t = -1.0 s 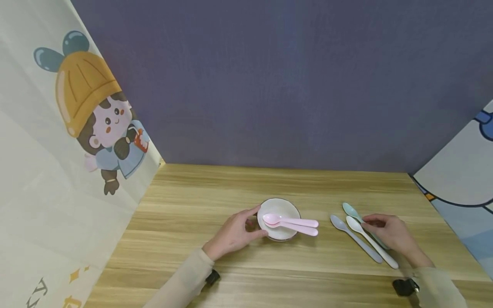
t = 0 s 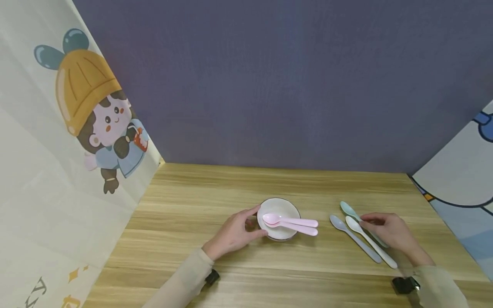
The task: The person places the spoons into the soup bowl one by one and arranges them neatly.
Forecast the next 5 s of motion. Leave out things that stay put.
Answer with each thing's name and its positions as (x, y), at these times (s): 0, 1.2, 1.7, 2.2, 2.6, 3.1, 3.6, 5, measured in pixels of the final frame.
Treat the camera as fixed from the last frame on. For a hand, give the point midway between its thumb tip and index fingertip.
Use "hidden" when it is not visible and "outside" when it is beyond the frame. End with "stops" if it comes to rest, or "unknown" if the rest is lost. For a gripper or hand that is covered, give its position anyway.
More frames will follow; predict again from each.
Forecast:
mint green plastic spoon: (362, 222) (351, 222) (346, 222) (339, 221) (334, 219) (329, 219) (324, 217) (308, 216)
right hand: (365, 222) (354, 223) (348, 224) (342, 225) (337, 223) (332, 222) (327, 220) (310, 219)

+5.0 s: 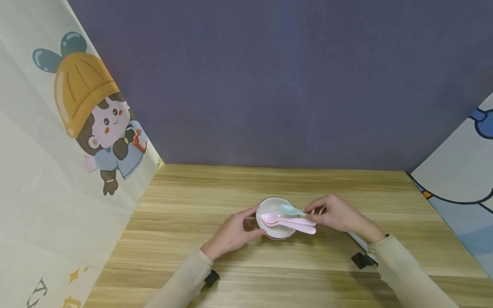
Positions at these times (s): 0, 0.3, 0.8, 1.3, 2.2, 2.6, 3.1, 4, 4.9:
mint green plastic spoon: (307, 215) (302, 215) (297, 215) (293, 216) stops
right hand: (308, 218) (304, 218) (300, 217) (295, 218) (292, 218) (293, 218) (299, 214) (318, 213) (332, 217)

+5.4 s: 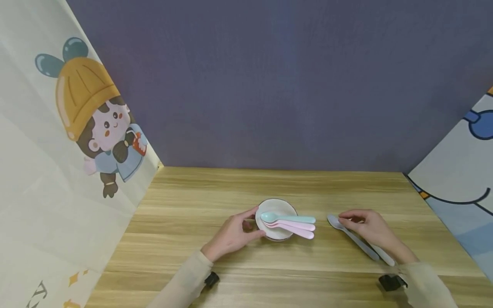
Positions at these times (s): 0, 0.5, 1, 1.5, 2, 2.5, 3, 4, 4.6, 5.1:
white plastic spoon: (367, 240) (367, 240) (367, 240) (367, 240) (366, 238) (366, 238) (365, 237) (362, 230) (357, 224) (351, 221)
right hand: (342, 221) (354, 225) (361, 232) (364, 235) (364, 236) (364, 236) (364, 235) (361, 230) (356, 226) (350, 223)

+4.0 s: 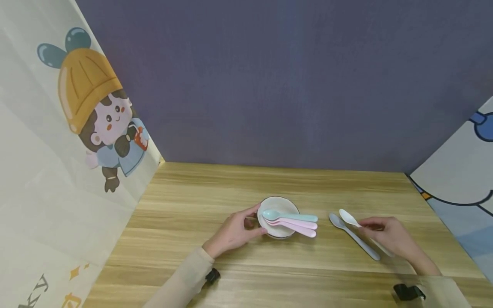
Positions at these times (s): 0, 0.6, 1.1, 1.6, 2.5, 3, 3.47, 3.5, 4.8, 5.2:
white plastic spoon: (364, 229) (359, 223) (354, 221) (349, 218) (336, 214) (332, 213) (328, 211) (328, 211) (317, 208) (313, 207)
right hand: (363, 229) (358, 225) (352, 222) (347, 220) (334, 216) (329, 214) (326, 213) (326, 213) (314, 210) (311, 210)

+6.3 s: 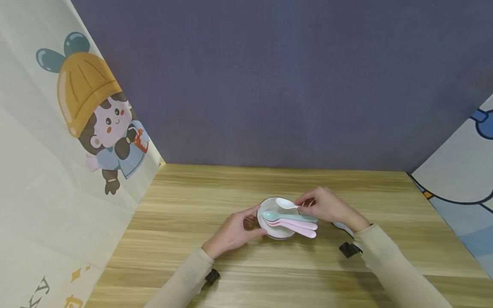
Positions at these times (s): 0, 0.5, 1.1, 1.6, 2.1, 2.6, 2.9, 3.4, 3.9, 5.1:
white plastic spoon: (303, 207) (297, 209) (293, 213) (291, 213) stops
right hand: (300, 210) (295, 212) (291, 215) (289, 216) (288, 216) (289, 214) (291, 213) (296, 213) (307, 212) (333, 219)

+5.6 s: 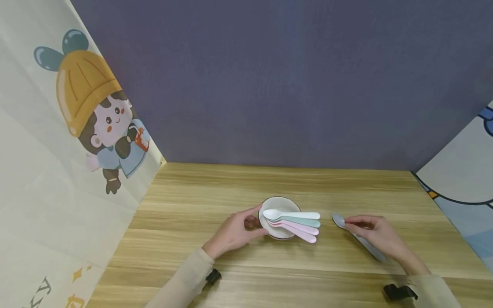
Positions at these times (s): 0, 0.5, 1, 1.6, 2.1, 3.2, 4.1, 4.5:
gray plastic spoon: (358, 236) (358, 236) (358, 236) (357, 237) (357, 237) (356, 236) (355, 226) (353, 222)
right hand: (349, 225) (354, 231) (358, 238) (358, 240) (359, 239) (358, 239) (358, 228) (356, 223)

